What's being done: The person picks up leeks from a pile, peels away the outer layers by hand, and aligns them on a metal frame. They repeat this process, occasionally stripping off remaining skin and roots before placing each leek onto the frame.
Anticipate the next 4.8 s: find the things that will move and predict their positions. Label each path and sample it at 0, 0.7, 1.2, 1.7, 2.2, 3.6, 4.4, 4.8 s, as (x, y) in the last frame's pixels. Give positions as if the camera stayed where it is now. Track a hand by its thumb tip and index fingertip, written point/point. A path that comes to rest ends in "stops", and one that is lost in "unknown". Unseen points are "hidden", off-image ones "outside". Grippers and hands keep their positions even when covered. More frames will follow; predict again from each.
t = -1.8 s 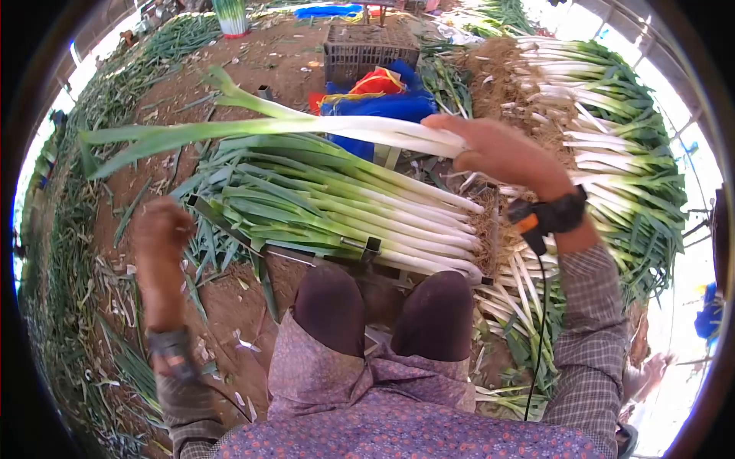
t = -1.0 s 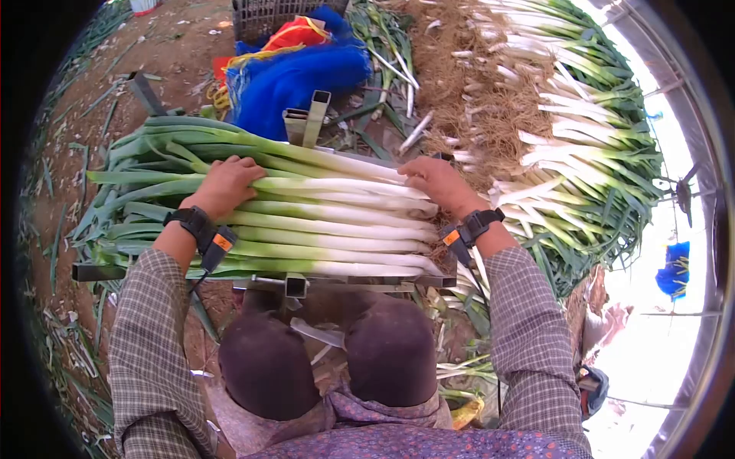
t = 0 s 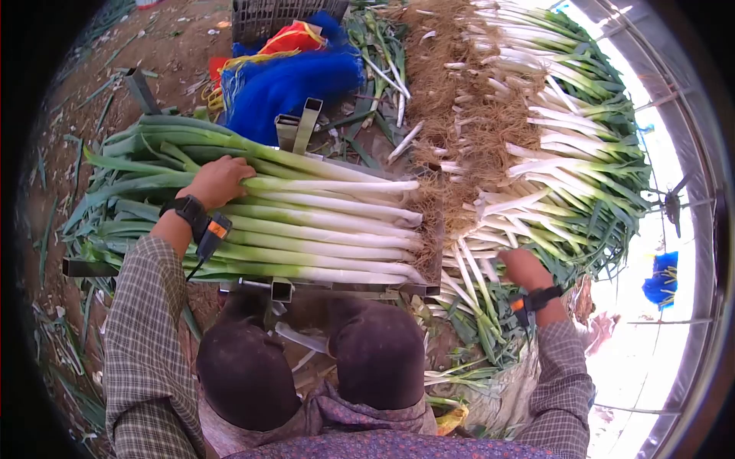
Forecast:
leek with long green leaves: (281, 185) (282, 200) (274, 194) (272, 181) (270, 182) (245, 153) (254, 167) (256, 171)
left hand: (239, 194)/(251, 177) (229, 197)/(253, 185) (229, 198)/(253, 184) (241, 179)/(255, 168) (236, 179)/(247, 164) (193, 138)/(202, 112) (225, 156)/(242, 138) (235, 157)/(243, 150)
right hand: (494, 265)/(489, 251) (407, 213)/(387, 209) (515, 298)/(518, 285) (394, 200)/(384, 184) (388, 197)/(380, 193) (414, 196)/(407, 187) (391, 204)/(392, 193) (390, 196)/(392, 191)

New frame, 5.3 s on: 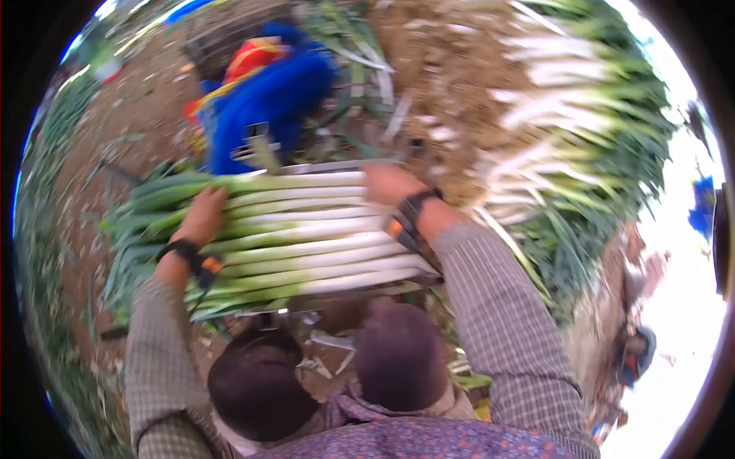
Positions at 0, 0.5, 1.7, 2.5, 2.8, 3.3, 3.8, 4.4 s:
leek with short pale green top: hidden (530, 270) (596, 274) hidden hidden (197, 149) (264, 231) (267, 232)
left hand: (218, 217)/(224, 192) (215, 221)/(213, 194) (204, 213)/(205, 205) (154, 455)/(125, 429) (137, 394)/(123, 366) (239, 248)/(244, 226) (225, 261)/(233, 241) (222, 257)/(224, 230)
right hand: (374, 193)/(374, 184) (513, 255)/(512, 255) (586, 272)/(588, 260) outside (623, 387)/(651, 317) (345, 194)/(330, 165) (341, 222)/(336, 210) (346, 221)/(344, 216)

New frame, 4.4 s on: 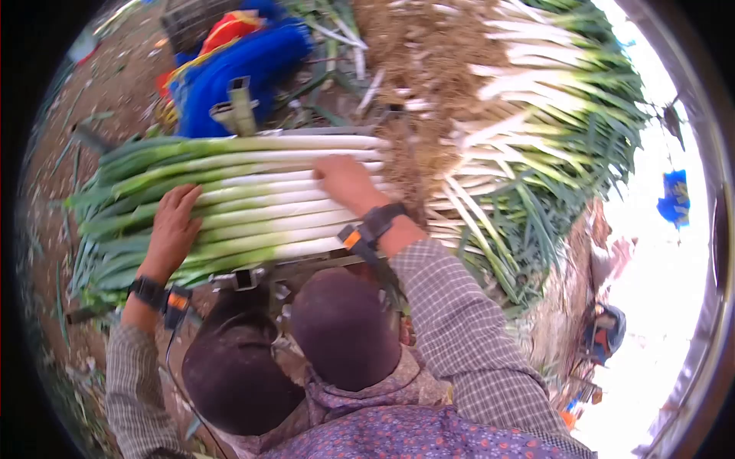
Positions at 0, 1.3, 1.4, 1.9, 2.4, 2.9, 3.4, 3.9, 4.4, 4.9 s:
thick leek with bushy roots: hidden (508, 275) (517, 271) (539, 78) (189, 181) (185, 177) (220, 239) (240, 243) (248, 248) (248, 248)
left hand: (193, 220)/(197, 190) (188, 220)/(201, 192) (186, 221)/(198, 192) (158, 297)/(159, 275) (174, 286)/(178, 272) (145, 256)/(150, 239) (150, 289)/(157, 286) (193, 280)/(194, 259) stops
right hand: (322, 181)/(321, 176) (501, 257)/(496, 257) (526, 260)/(521, 260) (466, 212)/(515, 76) (261, 178)/(240, 156) (320, 163)/(305, 135) (332, 249)/(310, 231) (366, 246)/(362, 231) (343, 175)/(343, 162) (327, 161)/(322, 158)

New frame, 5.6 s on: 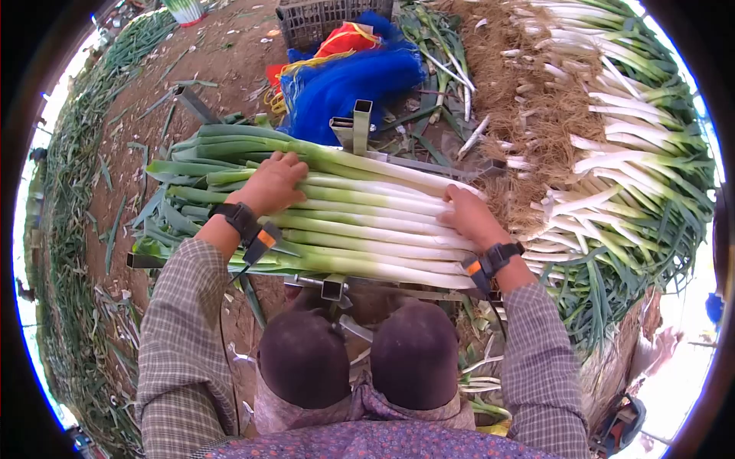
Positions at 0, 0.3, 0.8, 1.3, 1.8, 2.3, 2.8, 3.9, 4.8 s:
long curved leek: hidden hidden hidden (580, 246) (583, 286) (624, 367) (607, 140) (332, 258) (335, 260)
left hand: (298, 195)/(302, 172) (297, 199)/(298, 182) (283, 184)/(285, 172) (281, 189)/(286, 175) (288, 189)/(292, 175) (284, 162)/(296, 150) (235, 157)/(268, 103) (286, 264)/(300, 249) (304, 280)/(322, 250)
right hand: (441, 213)/(449, 199) (440, 218)/(443, 196) (585, 316)/(582, 310) (584, 234)/(578, 232) (586, 286)/(582, 284) (632, 375)/(631, 372) (583, 202)/(608, 136) (426, 285)/(417, 268) (522, 327)/(528, 319)

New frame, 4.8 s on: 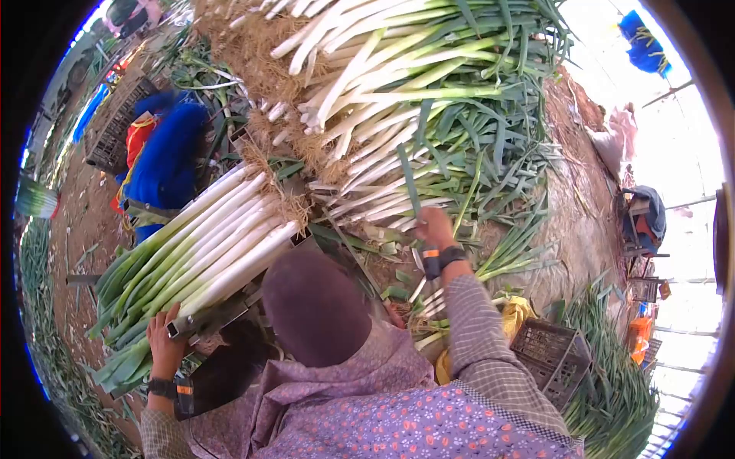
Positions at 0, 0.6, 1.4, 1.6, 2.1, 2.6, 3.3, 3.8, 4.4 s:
leafy white-stemmed leek: hidden (398, 184) (137, 280) (185, 292) (196, 288) (196, 288) hidden hidden hidden
leek with wiry roots: hidden hidden hidden hidden hidden (409, 209) (426, 264) (192, 301) (200, 298)
left hand: (183, 332)/(174, 305) (184, 330)/(176, 304) (170, 338)/(168, 317) (167, 336)/(166, 319) (165, 315)/(164, 310) (164, 313)/(166, 312) (166, 315)/(167, 305) (166, 324)/(168, 317) (159, 319)/(159, 315)
right hand: (422, 222)/(421, 211) (380, 181)/(384, 188) (186, 260)/(180, 254) (225, 261)/(220, 263) (405, 176)/(397, 164) (382, 211)/(383, 212) (421, 288)/(411, 266) (226, 252)/(225, 248) (368, 174)/(362, 162)

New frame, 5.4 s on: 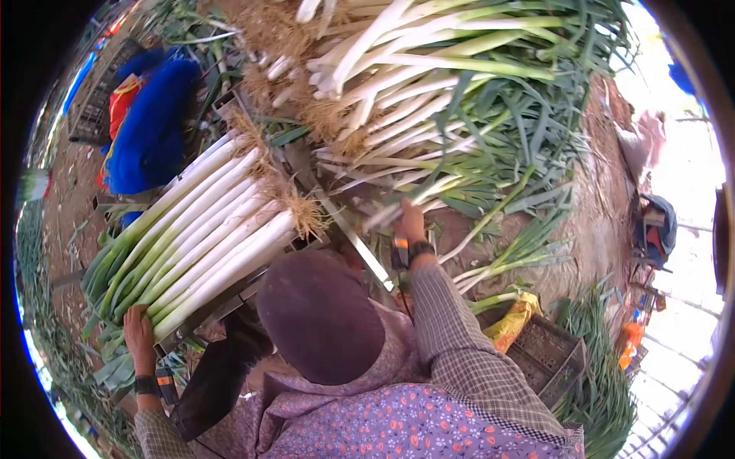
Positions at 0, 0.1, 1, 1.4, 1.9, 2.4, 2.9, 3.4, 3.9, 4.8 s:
bunch of thin leeks: (423, 197) (442, 211) (415, 185) (431, 185) (508, 324) (630, 415) hidden hidden hidden hidden
single thin leek: hidden hidden hidden hidden hidden hidden hidden (429, 158) (505, 279) (614, 393)
left hand: (142, 319)/(143, 309) (143, 319)/(144, 310) (142, 317)/(143, 310) (142, 317)/(143, 310) (142, 309)/(143, 302) (142, 305)/(142, 297) (142, 316)/(143, 310) (141, 316)/(142, 310) (142, 308)/(142, 302) (139, 293)/(139, 287)
right hand: (405, 200)/(398, 206) (421, 231)/(419, 234) (364, 189)/(366, 185) (393, 181)/(384, 183) (506, 365)/(487, 349) (595, 444)/(603, 417) (450, 252)/(453, 247) (386, 151)/(389, 153) (495, 343)/(492, 325) (588, 410)/(596, 392)

